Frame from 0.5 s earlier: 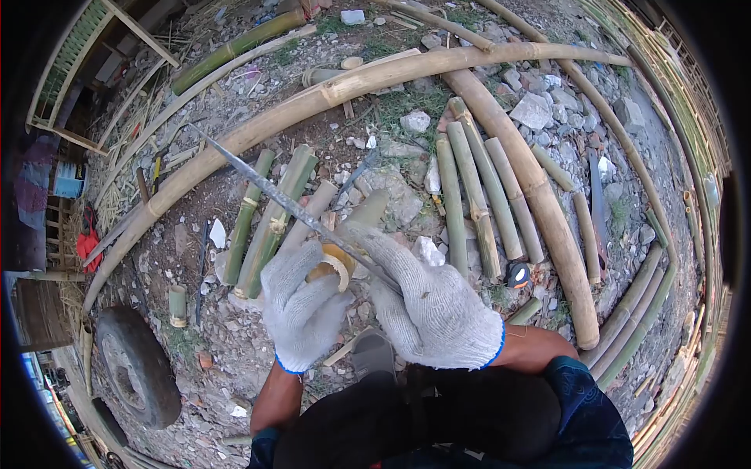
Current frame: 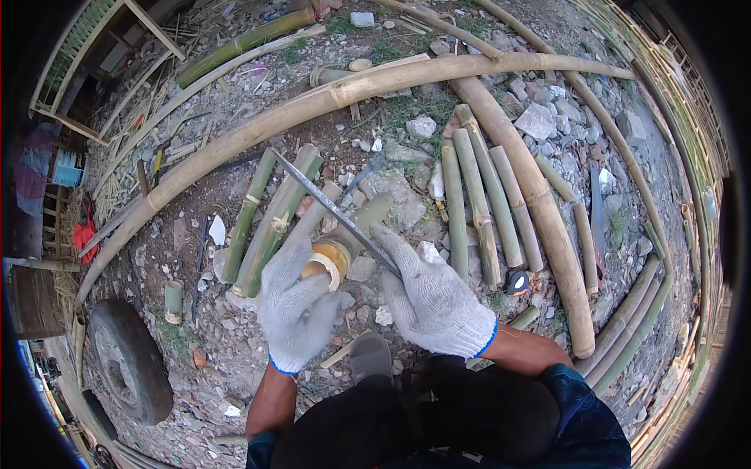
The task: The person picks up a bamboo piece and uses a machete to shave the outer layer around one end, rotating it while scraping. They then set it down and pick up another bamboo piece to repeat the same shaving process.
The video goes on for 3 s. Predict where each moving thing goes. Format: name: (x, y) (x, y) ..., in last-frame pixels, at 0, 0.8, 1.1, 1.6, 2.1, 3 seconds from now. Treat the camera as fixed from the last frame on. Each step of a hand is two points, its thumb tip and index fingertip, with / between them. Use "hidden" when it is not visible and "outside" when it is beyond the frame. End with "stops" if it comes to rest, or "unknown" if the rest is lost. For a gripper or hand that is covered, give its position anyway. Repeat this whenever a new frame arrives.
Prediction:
steel machete: (340, 216) (311, 211) (323, 201) (339, 202) (348, 216) (325, 221)
left hand: (338, 292)/(328, 277) (339, 287)/(324, 273) (354, 293)/(340, 280) (353, 301)/(340, 289) (353, 298)/(338, 288) (349, 291)/(334, 279)
right hand: (389, 281)/(383, 220) (388, 292)/(372, 225) (393, 296)/(379, 232) (393, 291)/(389, 229) (401, 280)/(394, 230) (382, 290)/(376, 231)

